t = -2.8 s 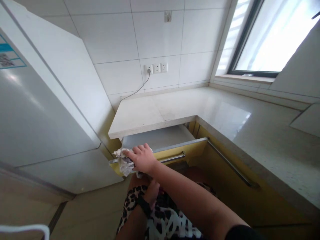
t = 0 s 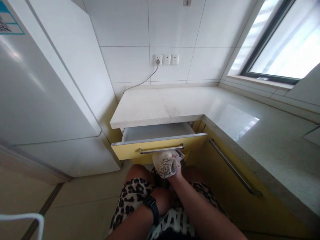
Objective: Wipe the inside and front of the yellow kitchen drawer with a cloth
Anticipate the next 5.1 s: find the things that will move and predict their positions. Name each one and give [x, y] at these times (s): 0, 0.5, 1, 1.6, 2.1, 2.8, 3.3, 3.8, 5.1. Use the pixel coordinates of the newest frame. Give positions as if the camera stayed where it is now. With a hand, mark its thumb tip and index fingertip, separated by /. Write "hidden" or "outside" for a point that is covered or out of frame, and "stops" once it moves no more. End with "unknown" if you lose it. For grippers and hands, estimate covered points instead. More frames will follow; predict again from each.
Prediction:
crumpled patterned cleaning cloth: [167, 163] [191, 147] [170, 147] [171, 150] [174, 158] [200, 144] [142, 153] [145, 151] [164, 144]
left hand: [176, 198]/[175, 198] [173, 197]/[171, 198] [173, 197]/[171, 198] [172, 186]/[172, 190] [150, 165]/[155, 163] [152, 167]/[152, 164] [153, 167]/[153, 166] stops
right hand: [170, 155]/[163, 156] [193, 143]/[195, 139] [172, 154]/[171, 142] [173, 157]/[172, 146] [179, 165]/[174, 151] [197, 148]/[199, 135] [144, 157]/[144, 144] [147, 156]/[146, 142] [163, 148]/[167, 139]

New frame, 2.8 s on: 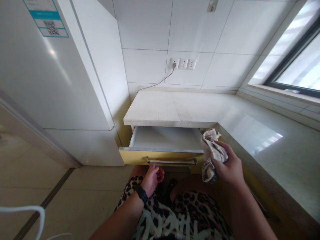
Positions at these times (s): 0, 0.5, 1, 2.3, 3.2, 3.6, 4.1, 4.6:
crumpled patterned cleaning cloth: [212, 153] [152, 152] [154, 151] [173, 147] [209, 150] [179, 150] [155, 151] [186, 151]
yellow kitchen drawer with metal handle: [167, 146] [173, 147] [177, 147] [172, 149] [170, 148] [171, 148] stops
left hand: [159, 167]/[158, 165] [160, 168]/[159, 167] [160, 170]/[158, 167] [160, 169]/[158, 168] [161, 169]/[160, 168] [163, 172]/[163, 171] [171, 185]/[173, 184] [171, 189]/[174, 189]
right hand: [209, 156]/[211, 144] [153, 156]/[154, 144] [155, 156]/[156, 143] [173, 151]/[177, 143] [207, 150]/[210, 143] [178, 150]/[180, 143] [151, 148]/[153, 142] [185, 149]/[182, 143]

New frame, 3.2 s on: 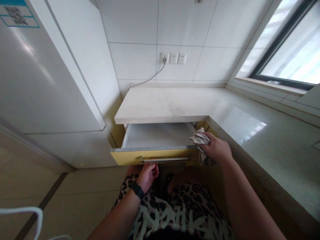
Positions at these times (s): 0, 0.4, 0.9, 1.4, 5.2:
crumpled patterned cleaning cloth: [201, 143] [172, 144] [149, 148] [179, 145] [151, 163]
yellow kitchen drawer with metal handle: [161, 143] [163, 143] [165, 144] [165, 144] [167, 152]
left hand: [155, 165]/[155, 164] [158, 167]/[158, 167] [166, 179]/[168, 178] [166, 183]/[170, 183] [161, 178]/[165, 187]
right hand: [199, 143]/[202, 136] [172, 145]/[174, 138] [144, 145]/[147, 139] [178, 143]/[175, 138] [145, 156]/[142, 159]

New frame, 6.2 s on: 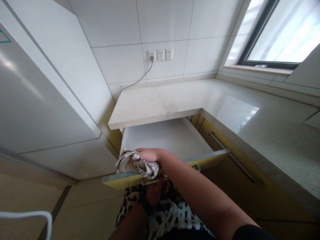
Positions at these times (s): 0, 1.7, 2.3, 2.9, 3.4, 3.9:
crumpled patterned cleaning cloth: [135, 165] [161, 162] [204, 148] [201, 148] [178, 154] [165, 158]
left hand: [161, 176]/[168, 188] [163, 175]/[164, 179] [161, 176]/[168, 187] [161, 176]/[168, 186] [160, 176]/[166, 187] [160, 177]/[163, 178]
right hand: [130, 160]/[129, 162] [166, 171]/[156, 151] [207, 150]/[199, 138] [202, 149]/[196, 138] [178, 156]/[175, 145] [166, 162]/[163, 147]

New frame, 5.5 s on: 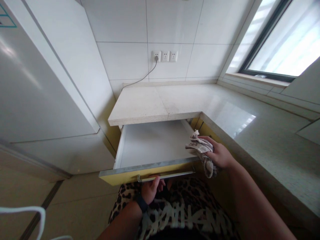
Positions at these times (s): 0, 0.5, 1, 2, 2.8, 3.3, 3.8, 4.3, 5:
crumpled patterned cleaning cloth: [202, 149] [168, 157] [161, 160] stops
left hand: [158, 175]/[164, 185] [158, 175]/[162, 184] [158, 176]/[161, 179] unknown
right hand: [204, 151]/[198, 139] [170, 161]/[168, 146] [162, 165]/[160, 148] stops

